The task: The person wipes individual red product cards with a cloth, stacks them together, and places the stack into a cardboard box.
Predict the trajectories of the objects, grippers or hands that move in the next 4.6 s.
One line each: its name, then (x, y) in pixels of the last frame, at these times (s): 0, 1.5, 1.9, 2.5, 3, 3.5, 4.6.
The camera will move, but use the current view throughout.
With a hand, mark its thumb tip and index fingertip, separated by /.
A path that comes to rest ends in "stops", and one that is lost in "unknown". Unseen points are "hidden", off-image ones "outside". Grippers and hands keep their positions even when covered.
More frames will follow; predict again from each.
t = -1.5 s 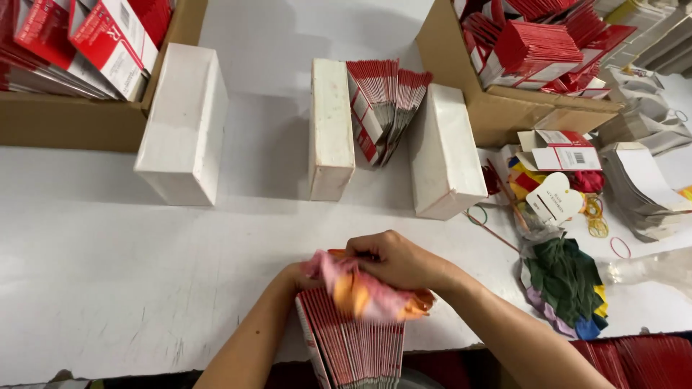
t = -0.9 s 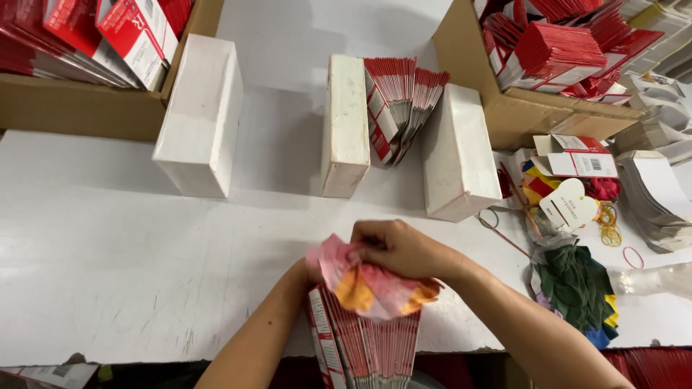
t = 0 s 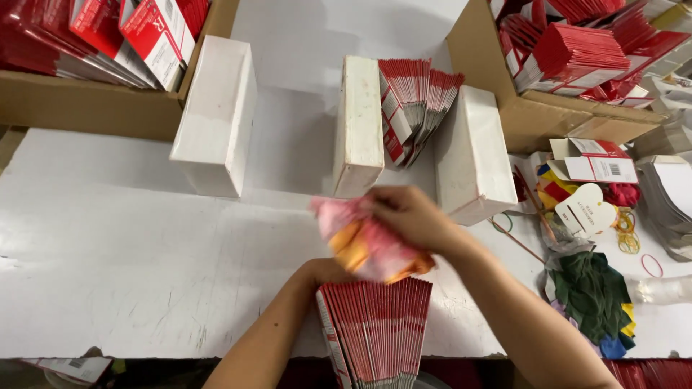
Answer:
pink and orange cloth: (368, 243) (397, 282) (386, 295) (359, 303) (402, 283) (397, 282) (453, 259)
stack of red product cards: (374, 330) (355, 350) (357, 365) (376, 368) (363, 342) (354, 339) (354, 321)
left hand: (382, 276)/(390, 265) (355, 282)/(371, 274) (361, 272)/(378, 265) (368, 272)/(381, 264) (370, 279)/(382, 271) (374, 268)/(390, 253) (391, 269)/(406, 262)
right hand: (367, 211)/(364, 216) (369, 259)/(369, 255) (379, 272)/(370, 250) (331, 277)/(334, 256) (388, 258)/(387, 250) (393, 256)/(391, 247) (462, 242)/(455, 234)

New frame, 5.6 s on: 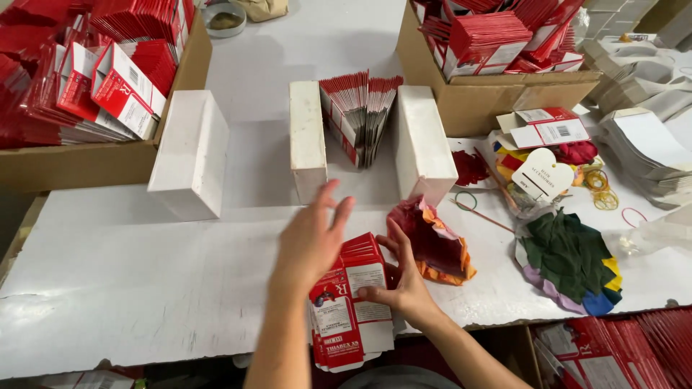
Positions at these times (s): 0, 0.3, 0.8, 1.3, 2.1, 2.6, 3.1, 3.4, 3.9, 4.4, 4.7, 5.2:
pink and orange cloth: (432, 242) (432, 242) (432, 242) (432, 242) (453, 228) (407, 256) (412, 272) (410, 270) (423, 283) (423, 271) (428, 251) (423, 228)
stack of red product cards: (350, 303) (338, 284) (343, 278) (342, 296) (343, 283) (351, 268) (360, 265) (360, 264) (359, 270) (366, 274) (365, 279) (359, 283)
left hand: (350, 208)/(328, 190) (337, 329)/(297, 257) (357, 330)/(269, 253) (350, 335)/(293, 263) (344, 319)/(315, 248) (365, 305)/(337, 228) (366, 298)/(349, 224) (369, 301)/(348, 224) (368, 313)/(346, 234) (374, 315)/(352, 232) (368, 312)/(355, 233) (365, 312)/(346, 233)
right hand: (360, 299)/(390, 221) (362, 315)/(398, 222) (362, 324)/(354, 264) (345, 328)/(334, 281) (469, 231)/(464, 227) (395, 276)/(387, 269) (395, 300)/(391, 291) (391, 300)/(388, 291) (384, 278)/(382, 264) (386, 263)/(377, 256) (387, 252)/(377, 233) (389, 241)/(379, 236)

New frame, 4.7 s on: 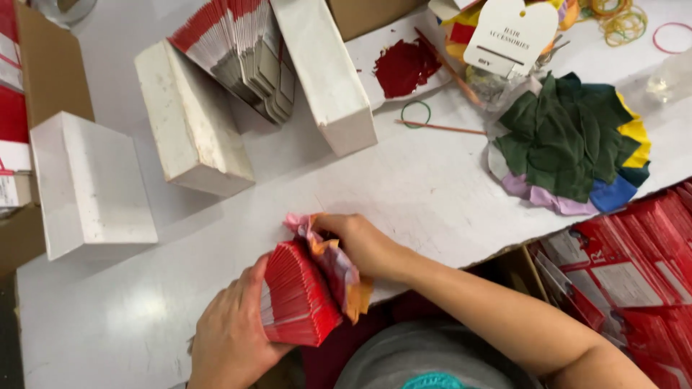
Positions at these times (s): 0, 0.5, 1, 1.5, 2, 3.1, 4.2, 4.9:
pink and orange cloth: (333, 265) (319, 237) (330, 234) (322, 268) (264, 232) (262, 290) (272, 327) (294, 262)
stack of red product cards: (296, 296) (298, 296) (302, 285) (298, 299) (297, 307) (284, 323) (264, 258) (286, 303)
left hand: (312, 329)/(266, 248) (315, 324)/(267, 242) (314, 324)/(269, 238) (321, 333)/(267, 245) (317, 339)/(266, 264) (293, 331)/(246, 257) (279, 311)/(241, 260) (308, 346)/(247, 263)
right hand: (318, 249)/(302, 230) (317, 235)/(304, 233) (312, 236)/(308, 226) (329, 255)/(320, 241) (314, 241)/(295, 235) (321, 281)/(314, 274) (346, 314)/(346, 309) (337, 247)/(335, 241)

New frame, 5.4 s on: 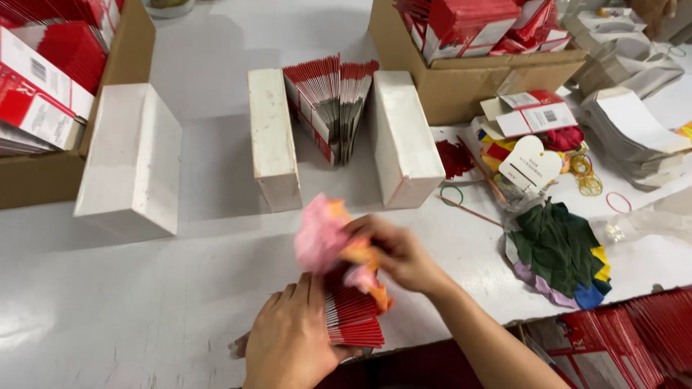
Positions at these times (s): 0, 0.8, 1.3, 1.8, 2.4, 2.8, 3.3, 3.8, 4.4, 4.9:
pink and orange cloth: (341, 246) (364, 247) (315, 329) (273, 339) (268, 313) (273, 376) outside (303, 330) outside outside
stack of red product cards: (351, 313) (335, 364) outside (330, 386) (326, 383) (353, 388) (349, 387) outside outside outside
right hand: (363, 248)/(357, 243) (371, 226)/(348, 214) (290, 331)/(289, 334) (264, 336)/(267, 345) (273, 273)/(231, 300) (277, 375)/(260, 370) outside/(239, 383) (298, 343)/(281, 328) outside outside/(225, 382)

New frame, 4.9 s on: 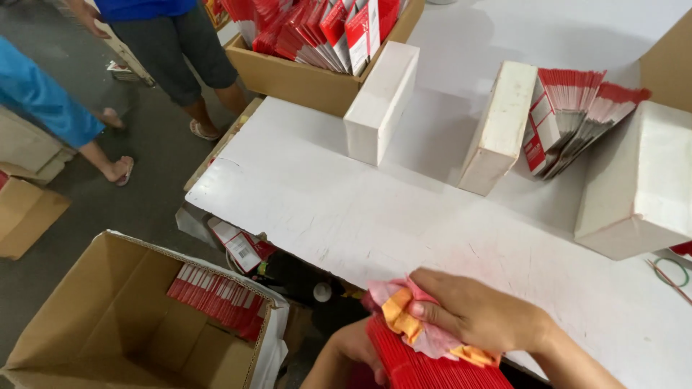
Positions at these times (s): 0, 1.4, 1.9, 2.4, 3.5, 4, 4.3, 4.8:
pink and orange cloth: (419, 322) (401, 333) (427, 330) (406, 288) (507, 240) (501, 246) (485, 244) (485, 244)
stack of red product cards: (432, 365) hidden (388, 325) (431, 352) (388, 281) (377, 284) (344, 272) (312, 283)
right hand: (411, 302)/(395, 292) (435, 371)/(418, 362) (457, 357)/(438, 344) (413, 284)/(408, 284) (526, 212)/(509, 207) (525, 221)/(511, 214) (516, 234)/(522, 192) (343, 330)/(345, 225)

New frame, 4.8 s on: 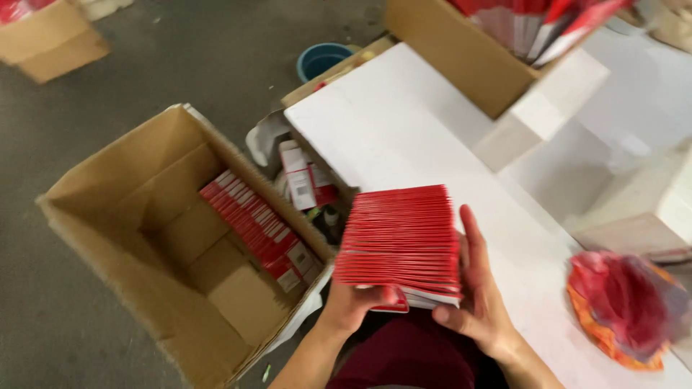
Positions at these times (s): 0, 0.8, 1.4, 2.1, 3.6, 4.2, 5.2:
stack of red product cards: (400, 246) (304, 216) (211, 284) (160, 229) hidden hidden hidden
fanned stack of red product cards: outside outside outside outside outside outside (685, 229)
left hand: (398, 295)/(378, 242) (210, 252)/(251, 202) (201, 273)/(189, 235) (151, 252)/(146, 215) (381, 152)/(370, 122) outside outside
right hand: (435, 312)/(467, 209) (331, 244)/(354, 200) (264, 344)/(232, 318) (282, 343)/(265, 307) (463, 295)/(481, 254) (690, 290)/outside (674, 266)/(672, 254)

